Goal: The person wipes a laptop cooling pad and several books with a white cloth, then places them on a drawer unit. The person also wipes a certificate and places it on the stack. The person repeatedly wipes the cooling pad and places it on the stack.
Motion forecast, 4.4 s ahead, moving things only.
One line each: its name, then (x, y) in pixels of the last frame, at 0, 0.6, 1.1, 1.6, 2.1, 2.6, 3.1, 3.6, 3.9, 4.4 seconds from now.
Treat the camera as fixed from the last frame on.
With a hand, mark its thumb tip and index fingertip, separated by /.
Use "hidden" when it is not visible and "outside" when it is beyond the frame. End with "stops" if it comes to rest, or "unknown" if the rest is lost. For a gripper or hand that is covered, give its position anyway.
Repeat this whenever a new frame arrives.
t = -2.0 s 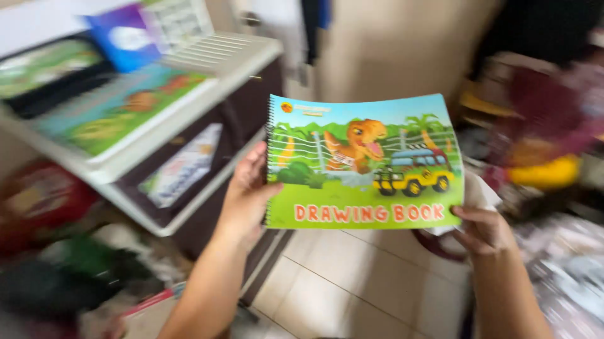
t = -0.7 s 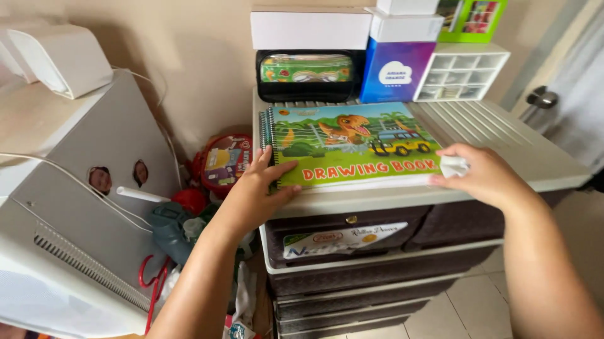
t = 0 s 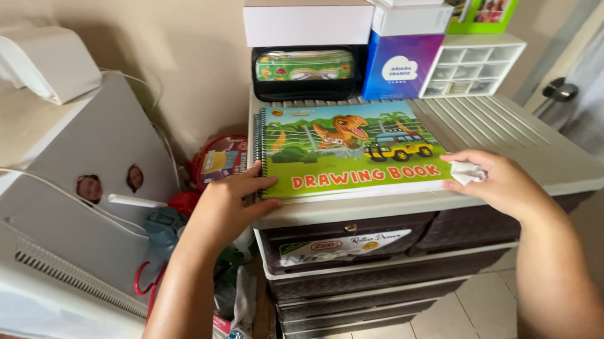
green dinosaur drawing book: (353, 150) (349, 148) (347, 145) (347, 144) (345, 139) (347, 142) (358, 139) (358, 139) hidden hidden
white cloth: (467, 172) (468, 184) (460, 178) (457, 181) (469, 162) (467, 177) (503, 247) outside hidden hidden
left hand: (277, 206)/(272, 177) (278, 205)/(272, 176) (275, 200)/(269, 174) (273, 204)/(268, 177) (276, 202)/(268, 177) (276, 204)/(268, 176) (317, 246)/(304, 189) outside unknown
right hand: (447, 186)/(446, 162) (450, 185)/(453, 160) (460, 185)/(445, 162) (465, 190)/(447, 166) (449, 167)/(453, 142) (451, 186)/(452, 160) (538, 238)/(532, 213) unknown

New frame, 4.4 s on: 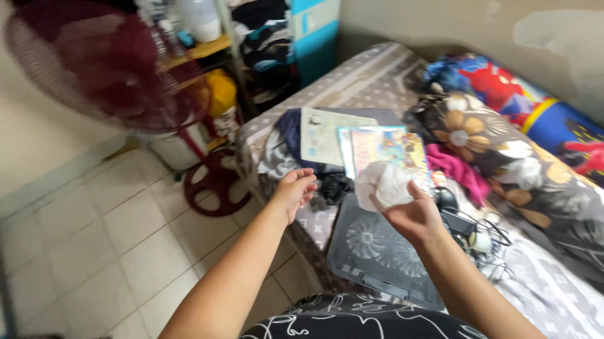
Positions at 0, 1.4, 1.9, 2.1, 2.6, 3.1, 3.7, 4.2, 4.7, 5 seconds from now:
white cloth: (385, 186) (413, 194) (432, 201) (441, 190) (323, 120) (355, 108) (372, 31) (428, 43) (322, 91) (419, 67)
turquoise Essential Guide to Drawing book: (345, 151) (353, 139) (364, 128) (348, 122) (354, 87) (362, 105) (364, 121) (357, 111) (350, 51) (332, 52)
left hand: (313, 178)/(312, 172) (367, 154)/(364, 159) (365, 127)/(362, 128) (336, 116)/(336, 114) (302, 96)/(319, 93) (306, 104)/(328, 92) (305, 117)/(323, 110) (301, 112)/(316, 98) (288, 63)/(312, 65) (274, 58)/(301, 49)
right hand: (408, 178)/(385, 173) (437, 194)/(420, 186) (454, 202)/(433, 191) (456, 191)/(438, 182) (310, 157)/(308, 118) (345, 134)/(348, 95) (347, 84)/(358, 44) (397, 69)/(406, 39) (316, 128)/(306, 92) (396, 102)/(392, 69)

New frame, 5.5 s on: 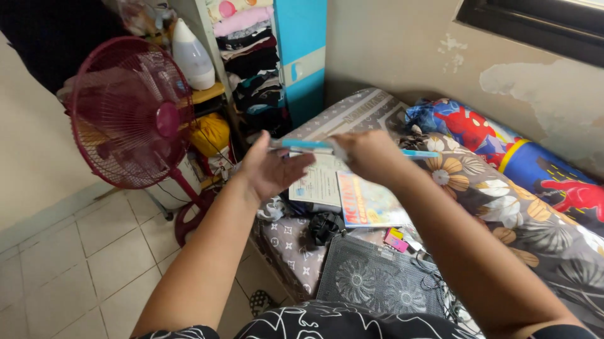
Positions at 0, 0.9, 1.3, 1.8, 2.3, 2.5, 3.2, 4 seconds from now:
white cloth: (340, 151) (339, 108) (341, 96) (360, 122) (331, 136) (220, 206) outside outside
turquoise Essential Guide to Drawing book: (326, 146) (350, 175) (337, 170) (319, 178) (268, 156) (243, 148) outside outside
left hand: (265, 131)/(303, 145) (306, 166)/(315, 142) (300, 164)/(311, 141) (284, 178)/(294, 156) (219, 160)/(240, 136) (179, 165)/(209, 144) outside unknown
right hand: (344, 156)/(330, 140) (335, 115)/(336, 81) (327, 141)/(335, 102) (348, 142)/(343, 116) (312, 167)/(314, 131) (219, 248)/(211, 191) outside outside

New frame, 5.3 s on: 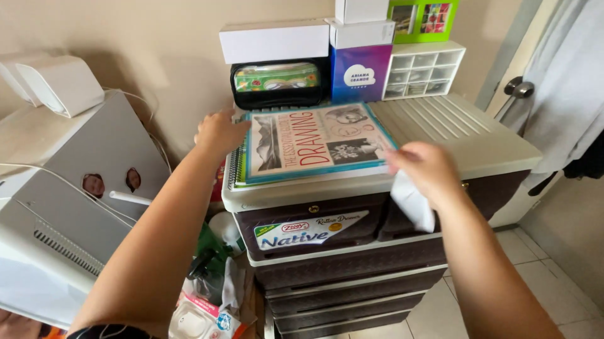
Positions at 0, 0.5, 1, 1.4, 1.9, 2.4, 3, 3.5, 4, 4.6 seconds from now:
white cloth: (412, 198) (412, 195) (414, 192) (456, 219) outside hidden hidden hidden hidden hidden
left hand: (249, 125)/(234, 110) (271, 185)/(255, 144) (266, 177)/(253, 136) (335, 156)/(341, 143) outside unknown
right hand: (381, 156)/(386, 167) (381, 165)/(383, 151) (406, 156)/(407, 143) (487, 196)/(469, 182) outside unknown

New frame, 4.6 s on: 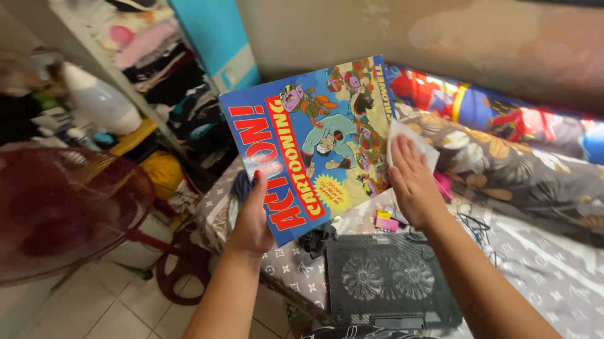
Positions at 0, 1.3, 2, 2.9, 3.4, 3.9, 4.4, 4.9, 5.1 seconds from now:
white cloth: (411, 149) (294, 184) (322, 218) outside outside outside outside outside outside
Action! Cartooning book: (310, 146) (388, 233) outside outside outside hidden hidden hidden outside
left hand: (261, 171)/(290, 159) (293, 256)/(313, 231) outside/(188, 312) outside outside outside outside outside outside
right hand: (383, 174)/(387, 142) (287, 252)/(263, 179) (319, 252)/(307, 219) outside outside outside outside outside outside

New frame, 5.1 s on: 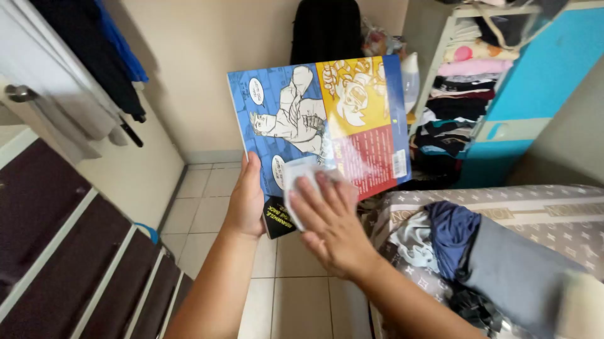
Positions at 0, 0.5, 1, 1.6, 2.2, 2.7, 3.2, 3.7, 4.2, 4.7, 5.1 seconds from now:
white cloth: (311, 186) (327, 158) (225, 207) outside outside outside outside outside (74, 254) (375, 331) outside
Action! Cartooning book: (319, 139) (274, 198) (154, 255) outside outside outside outside outside outside hidden hidden
left hand: (249, 153)/(270, 136) (260, 224)/(258, 189) (82, 301)/(126, 275) outside outside outside outside outside (64, 256)/(43, 225) (357, 309)/(359, 292) outside
right hand: (308, 224)/(307, 182) (348, 117)/(308, 129) (197, 200)/(192, 214) outside outside outside outside outside (78, 220)/(61, 207) (413, 335)/(389, 320) outside

